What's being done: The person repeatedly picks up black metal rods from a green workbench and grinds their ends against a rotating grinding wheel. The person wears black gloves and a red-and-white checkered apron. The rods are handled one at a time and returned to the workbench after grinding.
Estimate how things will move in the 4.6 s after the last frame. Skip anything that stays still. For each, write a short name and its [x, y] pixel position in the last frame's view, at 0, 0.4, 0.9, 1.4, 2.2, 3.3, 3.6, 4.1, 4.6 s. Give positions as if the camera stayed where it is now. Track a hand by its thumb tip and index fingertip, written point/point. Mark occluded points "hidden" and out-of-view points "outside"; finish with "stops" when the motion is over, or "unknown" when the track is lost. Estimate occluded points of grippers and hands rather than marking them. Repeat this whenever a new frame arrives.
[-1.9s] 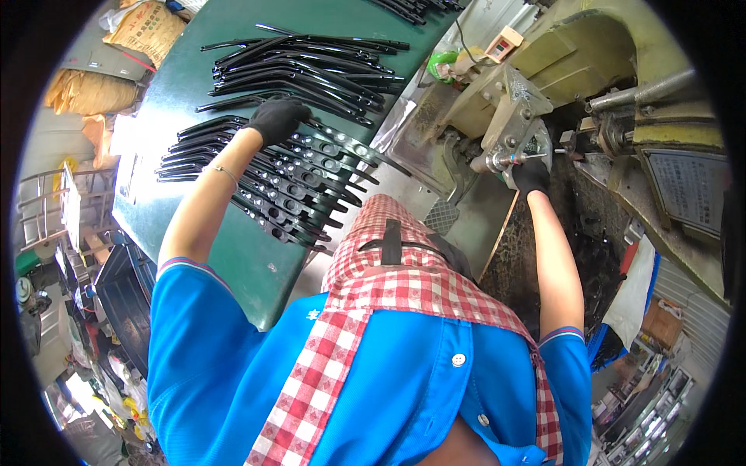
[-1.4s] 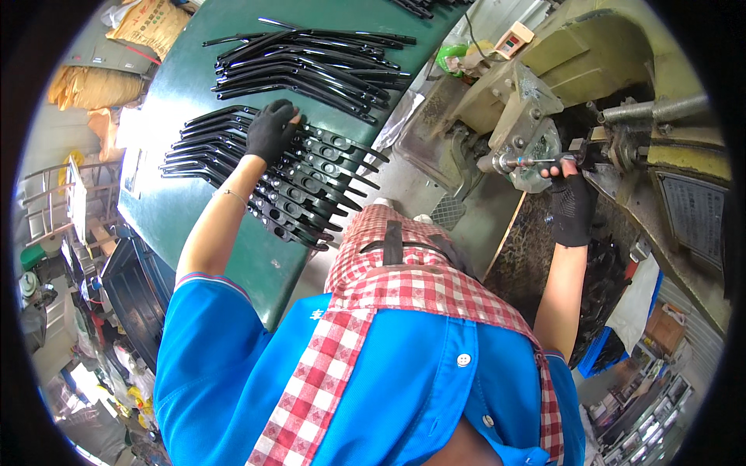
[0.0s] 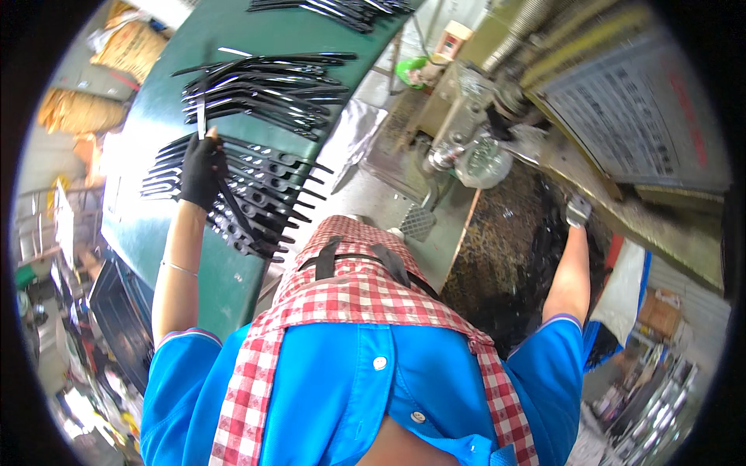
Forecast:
black bent metal rod: [213, 172] [280, 139] [295, 146] [351, 159] [333, 168] [368, 110] [374, 101] [384, 96] [379, 84]
short black end bracket: hidden hidden hidden [501, 221] [484, 216] [511, 162] [509, 162] [492, 174] [511, 179]
left hand: [214, 128]/[217, 140] [254, 165]/[258, 147] [269, 165]/[273, 150] [333, 160]/[312, 166] [304, 165]/[284, 174] [354, 112]/[332, 118] [362, 101]/[344, 100] [376, 96]/[355, 87] [374, 91]/[369, 78]
right hand: [570, 195]/[575, 191] [573, 198]/[578, 191] [576, 215]/[585, 205] [498, 236]/[501, 208] [464, 233]/[483, 217] [492, 175]/[510, 158] [489, 173]/[508, 159] [473, 184]/[492, 190] [498, 180]/[514, 177]

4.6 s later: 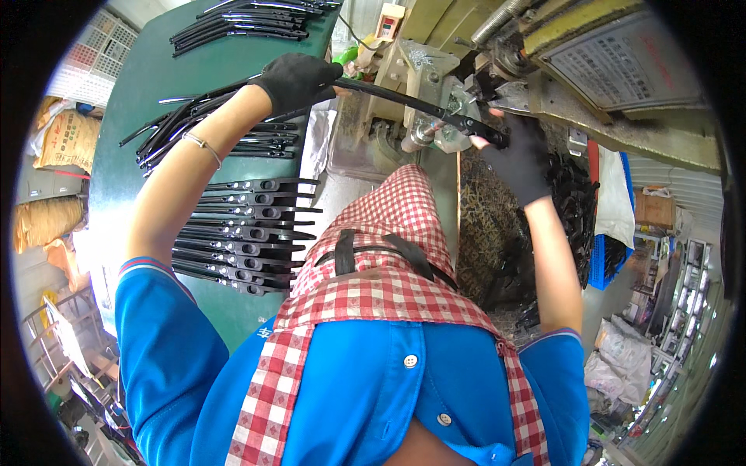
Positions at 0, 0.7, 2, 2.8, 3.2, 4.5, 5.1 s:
black bent metal rod: [340, 83] [348, 87] [221, 188] hidden hidden hidden hidden
short black end bracket: [492, 134] [472, 128] [281, 184] [281, 184] hidden hidden hidden
black bent metal rod: hidden hidden [216, 153] [252, 146] [348, 139] [359, 102] [368, 88]
short black end bracket: hidden hidden hidden hidden [489, 177] [482, 128] [475, 130]
left hand: [337, 91]/[328, 81] [389, 106]/[402, 83] [226, 158]/[228, 138] [257, 150]/[271, 135] [378, 152]/[359, 140] [397, 108]/[371, 98] [397, 105]/[385, 89]
right hand: [482, 138]/[494, 131] [445, 131]/[449, 126] [459, 109]/[458, 108] [523, 145]/[531, 137] [481, 190]/[486, 166] [469, 141]/[480, 130] [457, 144]/[473, 131]

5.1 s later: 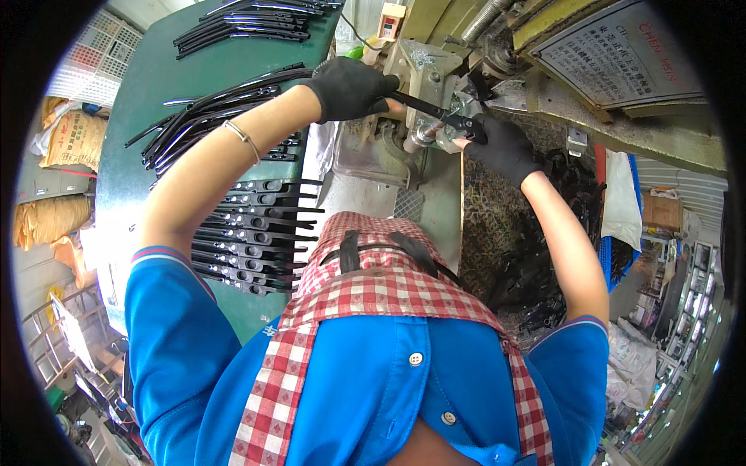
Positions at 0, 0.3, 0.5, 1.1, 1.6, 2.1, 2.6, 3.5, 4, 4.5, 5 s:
black bent metal rod: [367, 89] [363, 88] [364, 89] [340, 108] [229, 174] [224, 182] hidden hidden hidden hidden hidden
short black end bracket: [476, 129] [477, 127] [483, 135] [484, 107] [311, 168] hidden hidden hidden hidden hidden hidden
black bent metal rod: hidden hidden hidden hidden hidden hidden [217, 152] [354, 152] [353, 155] [364, 124] [368, 101]
short black end bracket: hidden hidden hidden hidden hidden hidden hidden [516, 167] [501, 162] [500, 132] [490, 123]
left hand: [396, 105]/[384, 89] [382, 103]/[380, 93] [382, 105]/[381, 94] [385, 126]/[397, 112] [234, 173]/[236, 163] [229, 174]/[230, 158] [226, 168]/[230, 157] [396, 163]/[385, 149] [385, 163]/[368, 154] [400, 132]/[381, 124] [399, 111]/[381, 98]
right hand: [458, 144]/[474, 131] [467, 158]/[478, 147] [449, 178]/[449, 173] [449, 130]/[455, 127] [471, 109]/[467, 112] [451, 111]/[453, 111] [539, 165]/[548, 164] [515, 166]/[520, 151] [490, 163]/[492, 154] [496, 131]/[502, 125] [497, 118]/[495, 127]

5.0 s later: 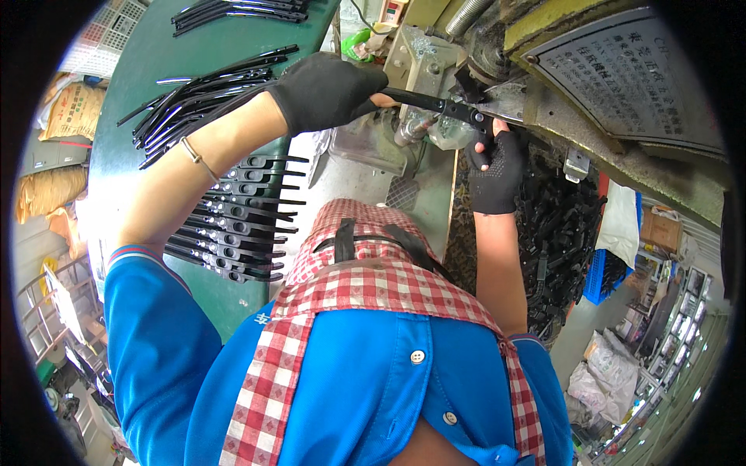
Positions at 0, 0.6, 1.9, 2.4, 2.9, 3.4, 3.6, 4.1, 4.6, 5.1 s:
black bent metal rod: [356, 90] [355, 107] [319, 81] [327, 66] [324, 68] [328, 72] [343, 73] [201, 182] [209, 168] hidden
short black end bracket: [490, 123] [494, 166] [494, 126] [486, 126] [477, 135] [467, 125] [476, 103] [284, 190] hidden hidden
left hand: [388, 103]/[370, 87] [383, 131]/[369, 108] [304, 84]/[280, 94] [316, 67]/[297, 68] [338, 76]/[339, 66] [353, 87]/[358, 67] [374, 95]/[397, 83] [203, 180]/[208, 167] [208, 158]/[203, 147] [194, 127]/[181, 130]
right hand: [498, 119]/[494, 128] [481, 175]/[499, 154] [488, 140]/[497, 115] [475, 149]/[490, 129] [469, 146]/[482, 133] [448, 141]/[450, 139] [448, 123]/[452, 119] [448, 118]/[454, 119] [466, 105]/[465, 107] [454, 105]/[451, 100]

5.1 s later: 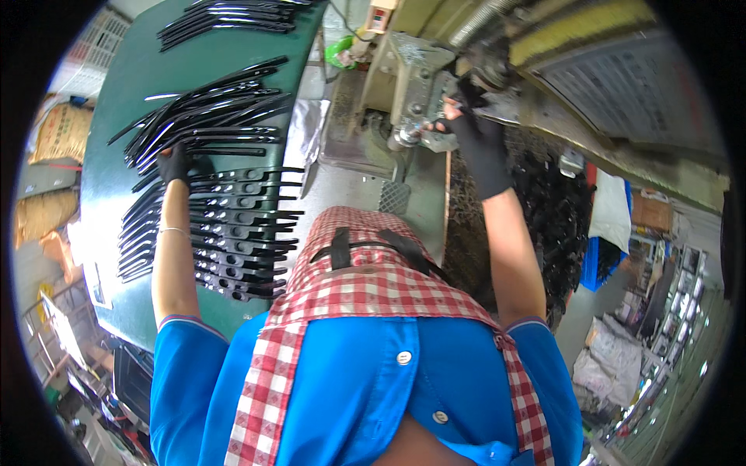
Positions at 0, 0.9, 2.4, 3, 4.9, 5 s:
black bent metal rod: [192, 153] [194, 155] [296, 216] [308, 208] [298, 84] [298, 85]
short black end bracket: hidden [531, 167] [458, 197] [460, 188] [473, 116] [472, 116]
left hand: [183, 146]/[170, 150] [182, 134]/[179, 142] [283, 215]/[264, 233] [295, 204]/[267, 232] [260, 97]/[239, 108] [262, 96]/[239, 108]
right hand: [445, 109]/[440, 104] [524, 174]/[536, 169] [452, 216]/[463, 190] [453, 207]/[465, 180] [467, 135]/[477, 115] [467, 136]/[477, 115]

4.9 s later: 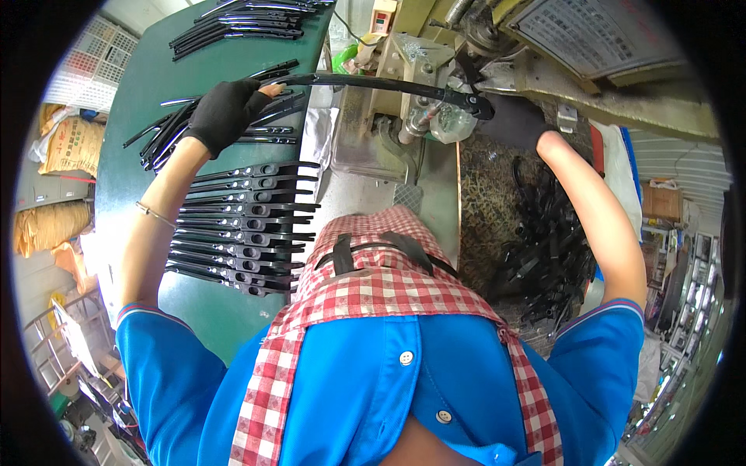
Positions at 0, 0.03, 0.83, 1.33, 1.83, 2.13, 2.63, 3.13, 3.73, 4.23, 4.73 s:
black bent metal rod: [312, 79] [312, 80] [328, 84] [353, 83] [222, 191] [212, 190] hidden hidden hidden hidden hidden
short black end bracket: [478, 106] [477, 106] [471, 117] [484, 112] [308, 195] hidden hidden hidden hidden hidden hidden
black bent metal rod: hidden hidden hidden hidden hidden hidden [219, 148] [253, 129] [338, 138] [341, 132] [346, 126]
short black end bracket: hidden hidden hidden hidden hidden hidden hidden hidden [523, 151] [501, 151] [498, 132]
left hand: [277, 91]/[256, 104] [279, 90]/[257, 104] [343, 92]/[342, 84] [374, 97]/[391, 78] [217, 195]/[222, 181] [210, 180]/[205, 179] [230, 154]/[236, 143] [257, 135]/[272, 118] [374, 150]/[358, 138] [374, 144]/[357, 132] [381, 136]/[358, 130]
right hand: [473, 123]/[482, 106] [473, 124]/[481, 106] [473, 132]/[481, 116] [450, 118]/[456, 107] [443, 117]/[448, 117] [460, 109]/[460, 111] [447, 95]/[447, 99] [529, 186]/[536, 186] [519, 150]/[515, 141] [506, 136]/[499, 149] [500, 117]/[497, 122]

